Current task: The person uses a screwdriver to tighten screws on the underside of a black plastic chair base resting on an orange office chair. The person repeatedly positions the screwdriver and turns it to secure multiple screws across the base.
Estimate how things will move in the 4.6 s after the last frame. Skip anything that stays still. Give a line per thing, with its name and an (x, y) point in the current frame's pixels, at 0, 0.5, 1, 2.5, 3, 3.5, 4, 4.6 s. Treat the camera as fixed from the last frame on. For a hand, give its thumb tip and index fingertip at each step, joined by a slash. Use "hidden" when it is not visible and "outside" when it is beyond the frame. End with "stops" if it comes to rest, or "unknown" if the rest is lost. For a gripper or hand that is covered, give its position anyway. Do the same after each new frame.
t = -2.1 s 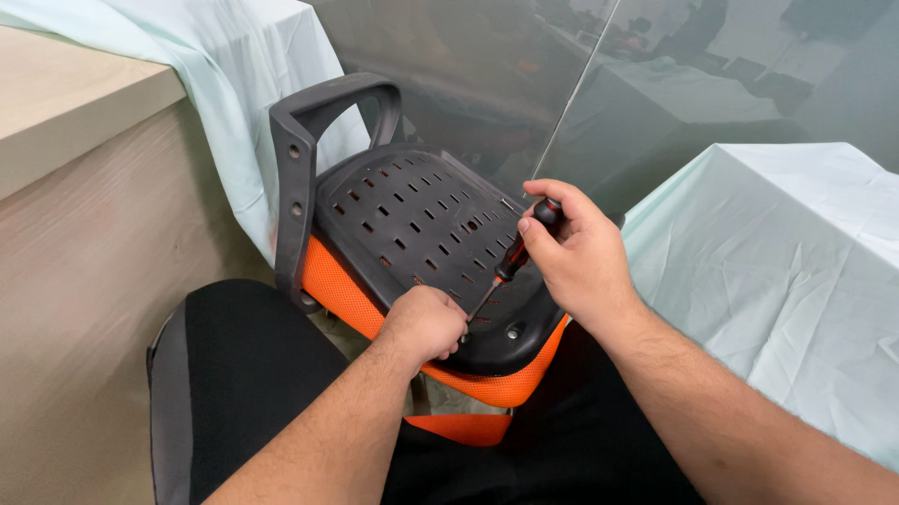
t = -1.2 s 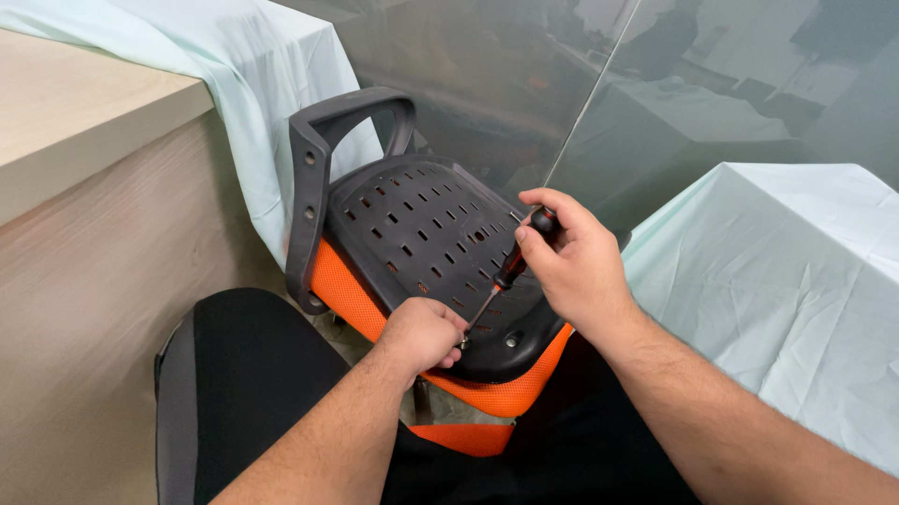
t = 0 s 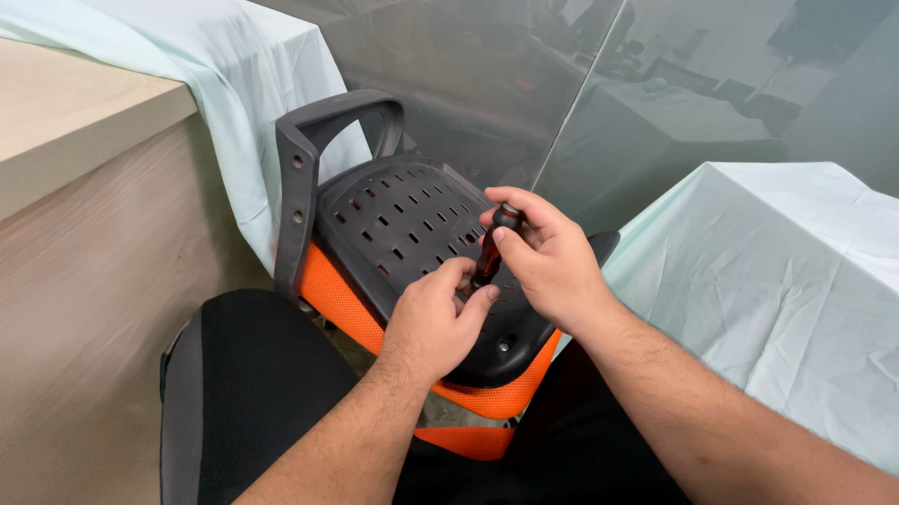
red and black screwdriver: (487, 261) (497, 260) stops
left hand: (489, 296)/(475, 283) (496, 291)/(491, 284) (505, 289)/(494, 274) (499, 288)/(495, 280) (503, 293)/(495, 281) (497, 291)/(496, 278) (503, 293)/(493, 278) (494, 291)/(497, 285)
right hand: (499, 232)/(487, 196) (516, 235)/(497, 195) (518, 232)/(511, 196) (527, 223)/(517, 202) (525, 223)/(513, 207) (540, 222)/(516, 203) (529, 222)/(513, 212) (530, 225)/(513, 206)

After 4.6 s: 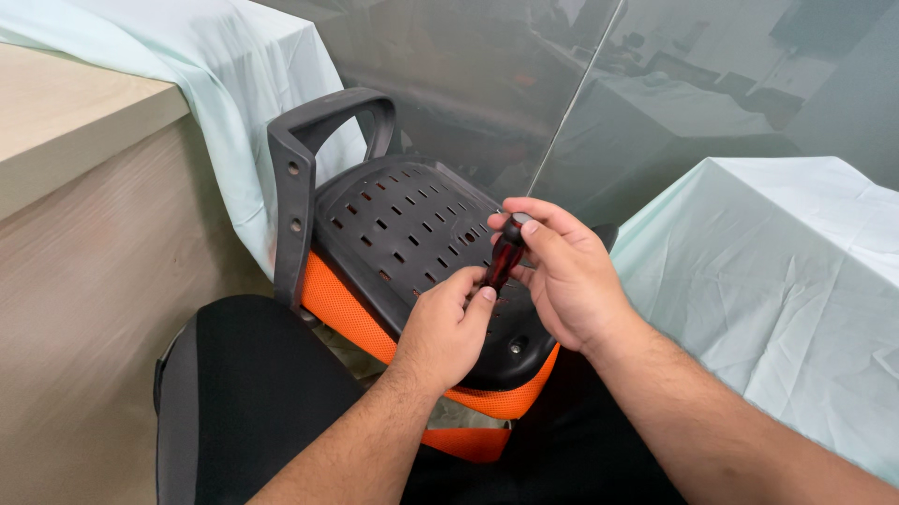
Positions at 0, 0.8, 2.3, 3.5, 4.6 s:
left hand: (492, 291)/(495, 285) (503, 301)/(490, 292) (505, 280)/(503, 270) (520, 270)/(506, 254) (520, 268)/(508, 257)

